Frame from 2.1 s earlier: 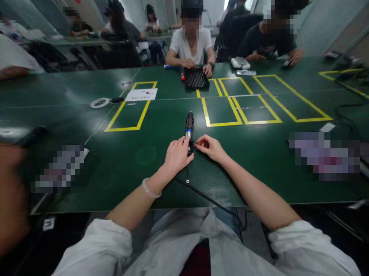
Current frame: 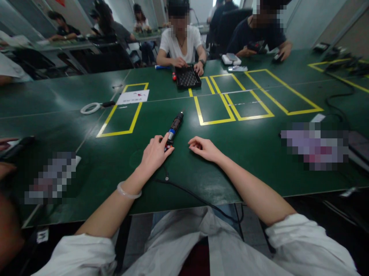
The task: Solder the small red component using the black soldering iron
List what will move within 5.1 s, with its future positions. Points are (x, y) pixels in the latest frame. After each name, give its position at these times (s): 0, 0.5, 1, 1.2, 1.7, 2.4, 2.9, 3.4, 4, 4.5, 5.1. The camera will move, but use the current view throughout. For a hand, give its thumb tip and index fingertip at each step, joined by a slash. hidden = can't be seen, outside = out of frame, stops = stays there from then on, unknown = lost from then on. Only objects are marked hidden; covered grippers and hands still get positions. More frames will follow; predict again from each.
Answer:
black corded soldering tool with blue band: (172, 133) (121, 126) (107, 125) (106, 125) stops
small red component: (169, 146) (119, 138) (107, 136) (123, 136) (166, 137) (189, 148) stops
left hand: (172, 148)/(169, 134) (125, 137)/(118, 131) (113, 134)/(102, 136) (105, 135)/(98, 136) (164, 130)/(165, 131) (191, 147)/(193, 142) (190, 148)/(192, 142) (190, 148)/(189, 145) stops

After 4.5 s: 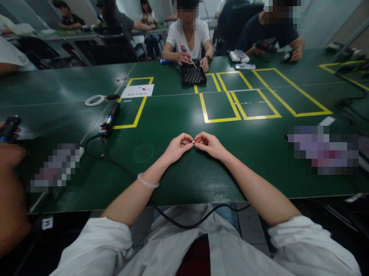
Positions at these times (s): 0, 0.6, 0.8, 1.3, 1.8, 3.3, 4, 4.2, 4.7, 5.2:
black corded soldering tool with blue band: (111, 119) (111, 119) (111, 119) (111, 119) (114, 121) (188, 129) stops
left hand: (195, 144)/(193, 142) (194, 143)/(192, 141) (177, 131)/(177, 128) (116, 131)/(106, 125) (123, 132)/(112, 127) (192, 149)/(187, 135) (192, 149)/(187, 134) (192, 149)/(186, 133) (193, 146)/(189, 131) (191, 142)/(189, 131)

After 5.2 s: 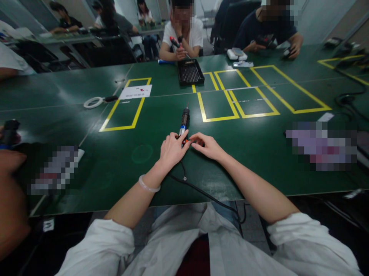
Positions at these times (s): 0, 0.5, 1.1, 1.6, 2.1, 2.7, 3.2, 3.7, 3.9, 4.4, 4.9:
black corded soldering tool with blue band: (183, 129) (183, 128) (134, 122) (108, 122) stops
small red component: (187, 142) (183, 142) hidden hidden (111, 128) (108, 127) (108, 127) (110, 129) (120, 125) (153, 133) (192, 143)
left hand: (189, 142)/(187, 131) (186, 142)/(185, 130) (141, 131)/(135, 124) (117, 129)/(107, 124) (116, 130)/(105, 129) (114, 128)/(106, 129) (114, 128)/(107, 128) (115, 130)/(108, 128) (125, 126)/(120, 121) (196, 145)/(187, 158) (192, 138)/(191, 152)

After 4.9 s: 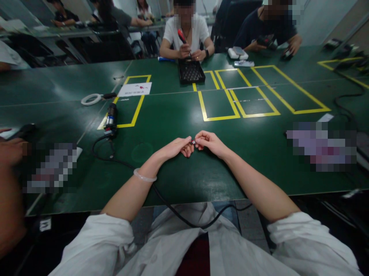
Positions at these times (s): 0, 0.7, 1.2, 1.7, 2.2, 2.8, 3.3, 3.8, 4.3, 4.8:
black corded soldering tool with blue band: (111, 120) (111, 120) (111, 120) (109, 119) (131, 122) (190, 127) (190, 127) (191, 127) (192, 127) (165, 122)
small red component: (193, 143) (194, 143) (194, 141) (194, 142) (193, 141) (195, 141) (193, 142) (191, 143) (192, 141) (160, 135)
left hand: (193, 137)/(192, 152) (195, 143)/(192, 149) (141, 121)/(136, 115) (118, 132)/(110, 126) (141, 135)/(130, 125) (190, 147)/(187, 131) (190, 148)/(188, 132) (194, 148)/(189, 131) (193, 143)/(189, 129) (165, 135)/(158, 122)

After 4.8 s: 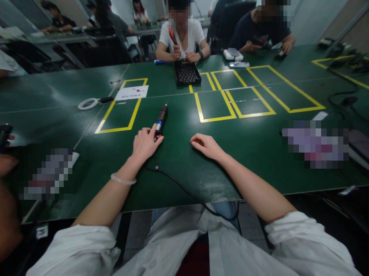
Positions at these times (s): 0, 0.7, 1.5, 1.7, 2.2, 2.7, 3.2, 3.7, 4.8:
black corded soldering tool with blue band: (160, 125) (110, 121) stops
small red component: (157, 137) (146, 132) (133, 124) (141, 127) (164, 134) (190, 141) stops
left hand: (162, 137)/(155, 125) (114, 132)/(106, 127) (131, 120)/(132, 116) (178, 129)/(179, 120) (194, 142)/(198, 137) (189, 136)/(191, 141) (192, 141)/(191, 144) (192, 142)/(191, 143) (192, 142)/(189, 139)

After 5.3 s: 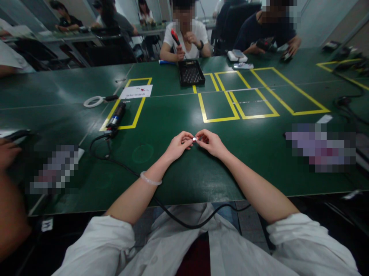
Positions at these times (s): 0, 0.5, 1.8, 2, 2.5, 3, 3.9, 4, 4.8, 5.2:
black corded soldering tool with blue band: (116, 119) (116, 119) (116, 119) (115, 119) (120, 121) (165, 123) (193, 129) (193, 129) (200, 128) (186, 123)
small red component: (194, 139) (195, 141) (195, 140) (195, 140) (194, 141) (194, 141) (195, 143) (195, 143) (193, 142) (176, 137)
left hand: (194, 141)/(193, 139) (194, 143)/(193, 139) (148, 128)/(143, 119) (121, 133)/(110, 124) (129, 135)/(119, 127) (172, 140)/(166, 129) (195, 148)/(192, 134) (195, 148)/(192, 134) (194, 144)/(191, 131) (180, 138)/(176, 126)

